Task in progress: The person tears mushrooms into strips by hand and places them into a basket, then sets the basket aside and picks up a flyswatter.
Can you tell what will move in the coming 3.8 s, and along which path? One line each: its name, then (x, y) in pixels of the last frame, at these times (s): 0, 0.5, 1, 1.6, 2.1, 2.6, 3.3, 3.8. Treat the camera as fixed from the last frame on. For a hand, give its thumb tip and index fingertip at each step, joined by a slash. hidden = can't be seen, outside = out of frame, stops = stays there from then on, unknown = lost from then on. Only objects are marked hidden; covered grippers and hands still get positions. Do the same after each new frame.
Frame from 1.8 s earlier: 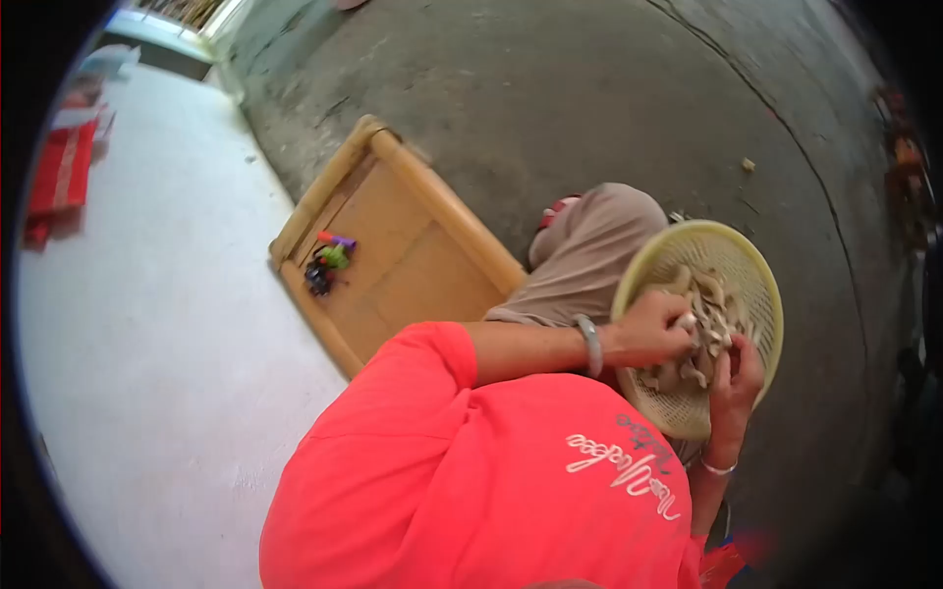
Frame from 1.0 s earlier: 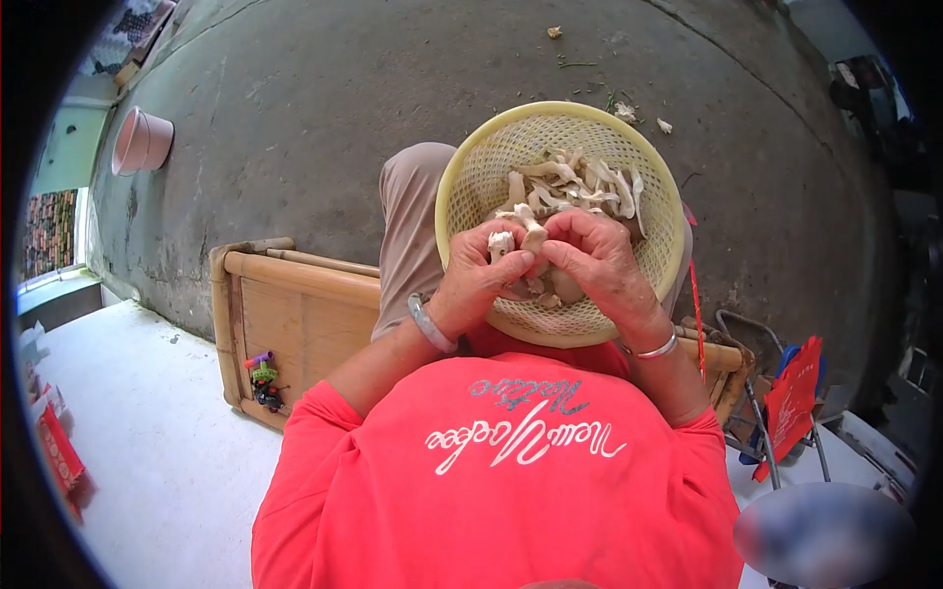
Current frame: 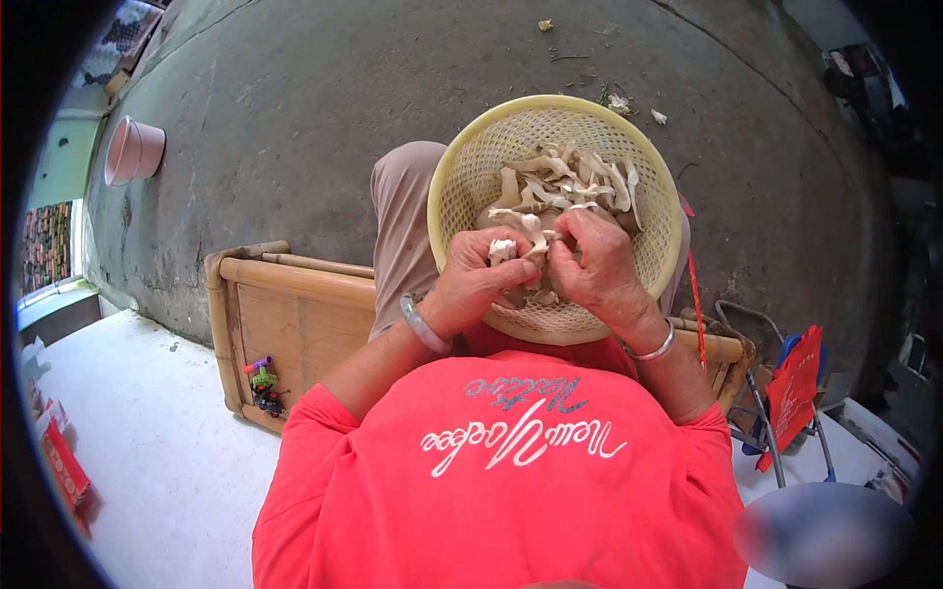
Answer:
small oyster mushroom cluster: (522, 247) (513, 277) (510, 265) (527, 261) (535, 239) (536, 244) (532, 240) (532, 231)
left hand: (532, 270)/(532, 264) (534, 251)/(555, 235) (511, 236)/(550, 217) (531, 259)/(555, 233) (532, 268)/(545, 221) (537, 268)/(542, 262) (525, 250)/(545, 251) (527, 242)/(538, 237)
right hand: (559, 242)/(564, 238) (582, 228)/(586, 208) (531, 265)/(529, 244) (588, 226)/(592, 211) (550, 260)/(555, 248) (562, 264)/(565, 257) (607, 216)/(613, 195) (552, 257)/(558, 247)

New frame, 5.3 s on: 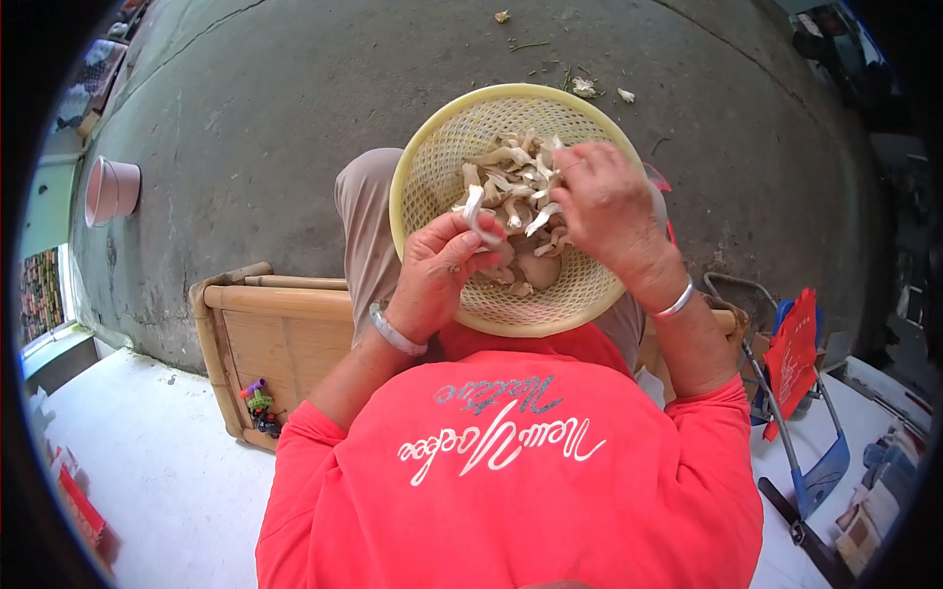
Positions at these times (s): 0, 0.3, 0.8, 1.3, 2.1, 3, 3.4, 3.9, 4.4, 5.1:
small oyster mushroom cluster: (474, 216) (447, 192) hidden hidden hidden hidden hidden hidden hidden hidden
round-capped oyster mushroom: hidden hidden (502, 191) (485, 230) (491, 262) (481, 231) (492, 239) (497, 253) (451, 199) hidden
left hand: (473, 237)/(491, 227) (459, 231)/(462, 196) (470, 228)/(487, 211) (489, 254)/(493, 248) (484, 274)/(496, 265) (490, 246)/(494, 244) (497, 262)/(501, 266) (496, 275)/(510, 282) (467, 224)/(474, 199) (479, 224)/(490, 211)
right hand: (565, 183)/(569, 160) (510, 208)/(496, 180) (531, 199)/(514, 200) (505, 252)/(499, 234) (567, 189)/(570, 181) (509, 261)/(510, 250) (515, 268)/(519, 256) (552, 249)/(551, 241) (519, 241)/(518, 217) (530, 228)/(515, 220)

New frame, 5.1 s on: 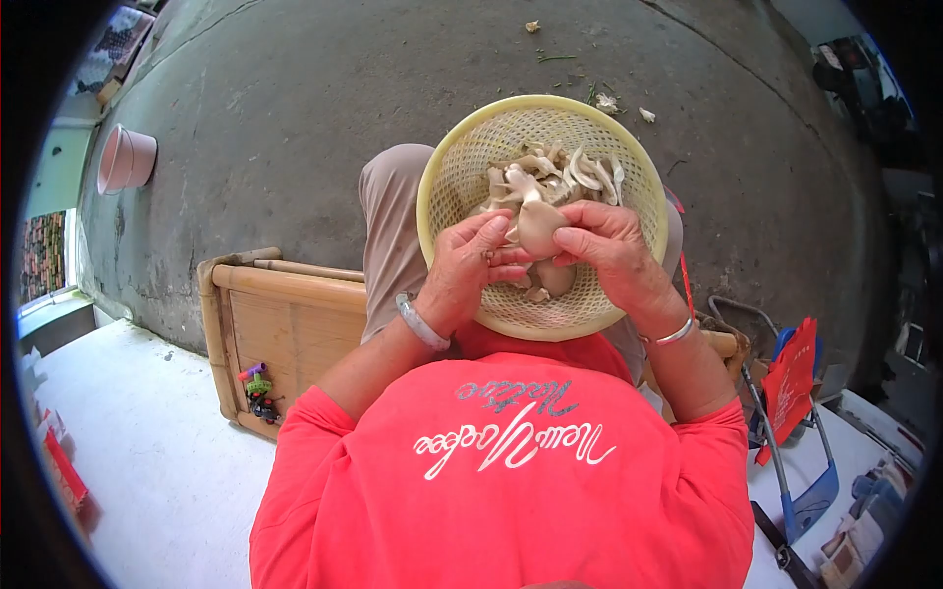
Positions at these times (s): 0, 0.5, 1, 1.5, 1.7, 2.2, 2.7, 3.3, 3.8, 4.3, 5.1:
small oyster mushroom: (538, 219) (526, 232) (530, 250) (512, 215) (523, 226) (524, 237) (502, 231) hidden hidden hidden hidden
long-stemmed oyster mushroom: hidden hidden hidden hidden hidden hidden (536, 232) (543, 240) (550, 248) (519, 230) (511, 255)
left hand: (507, 227)/(516, 216) (526, 256)/(526, 240) (522, 269)/(526, 261) (509, 240)/(520, 234) (517, 247)/(527, 238) (529, 262)/(534, 260) (499, 255)/(506, 263) (456, 230)/(450, 193) (501, 237)/(512, 207) (516, 244)/(521, 231) (501, 259)/(518, 258)
right hand: (558, 235)/(543, 226) (547, 258)/(541, 236) (594, 215)/(591, 206) (543, 256)/(550, 239) (532, 258)/(539, 249) (544, 261)/(545, 255) (620, 189)/(624, 182) (505, 243)/(506, 225) (558, 229)/(539, 224) (535, 242)/(530, 232) (614, 185)/(613, 178)

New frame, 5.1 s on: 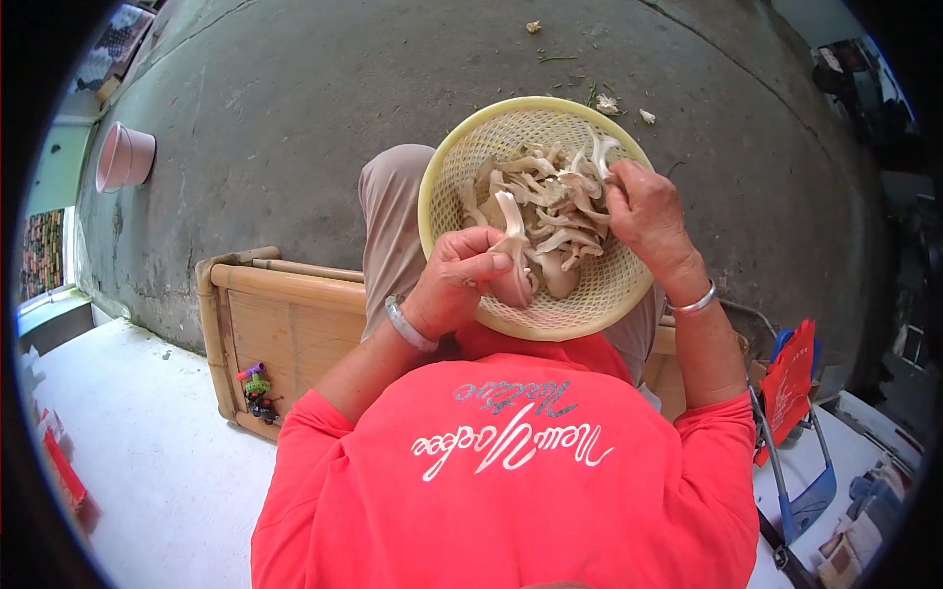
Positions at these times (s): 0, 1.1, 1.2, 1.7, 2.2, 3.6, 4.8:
long-stemmed oyster mushroom: (511, 258) (521, 238) (522, 236) (514, 242) (520, 246) hidden hidden
left hand: (502, 261)/(519, 260) (522, 262)/(526, 260) (526, 258)/(530, 262) (517, 256)/(529, 252) (526, 265)/(531, 275) (498, 191)/(499, 173) (535, 230)/(549, 199)
right hand: (615, 188)/(614, 180) (544, 253)/(551, 247) (544, 254)/(552, 245) (535, 265)/(540, 251) (552, 259)/(554, 255) (556, 310)/(565, 295) (564, 264)/(565, 243)

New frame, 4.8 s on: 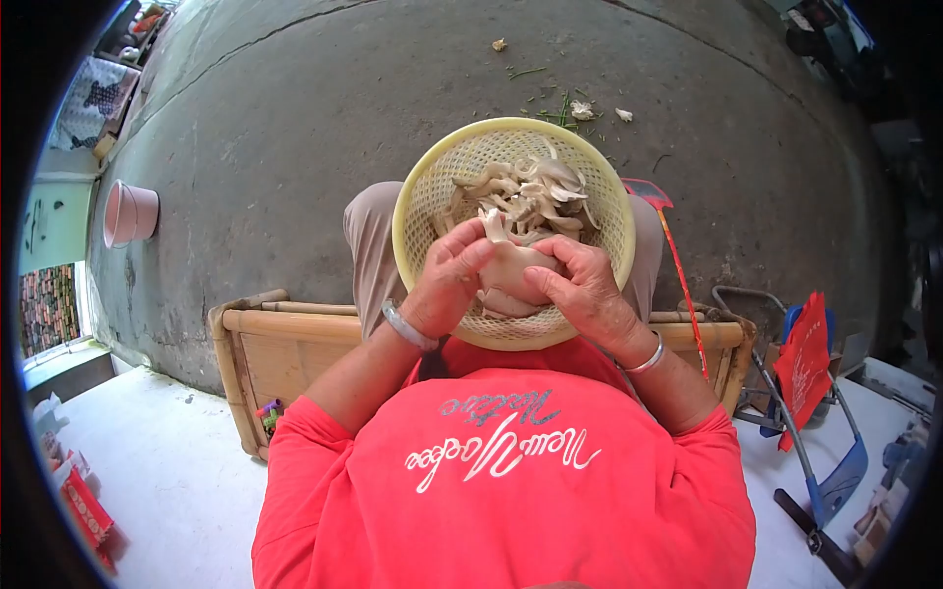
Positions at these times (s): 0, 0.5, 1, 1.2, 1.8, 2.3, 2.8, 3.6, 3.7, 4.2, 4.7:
red flyswatter: (675, 253) (675, 253) (675, 253) (670, 252) (672, 237) (667, 230) (698, 198) (675, 227) (677, 263) hidden hidden
large oyster mushroom: (511, 267) (504, 271) (516, 289) (519, 290) (520, 291) (519, 289) (518, 287) (512, 288) (514, 286) (516, 281) (511, 270)
left hand: (490, 249)/(507, 216) (506, 282)/(511, 247) (513, 298)/(519, 274) (513, 298)/(520, 275) (514, 298)/(519, 279) (513, 293)/(515, 273) (511, 295)/(515, 274) (504, 295)/(514, 275) (505, 295)/(516, 275) (507, 292)/(518, 270) (501, 282)/(512, 262)
right hand: (528, 277)/(528, 257) (533, 271)/(532, 245) (689, 295)/(699, 282) (682, 323)/(692, 311) (691, 323)/(698, 317) (684, 305)/(687, 305) (698, 287)/(695, 286) (684, 293)/(687, 301) (682, 297)/(684, 302) (674, 308)/(672, 312) (692, 228)/(693, 213)

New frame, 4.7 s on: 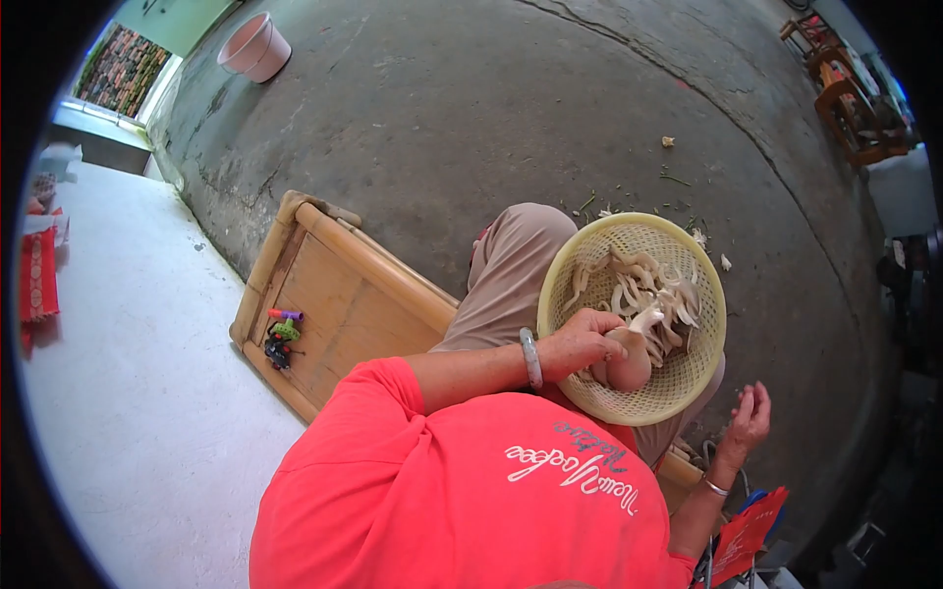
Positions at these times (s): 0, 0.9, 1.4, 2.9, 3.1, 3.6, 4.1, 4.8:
right hand: (748, 392)/(752, 382) (634, 362)/(639, 361) (636, 359)/(639, 355) (631, 371)/(634, 362) (647, 366)/(648, 357) (672, 354)/(677, 351) (643, 358)/(634, 349) (635, 361)/(636, 358)

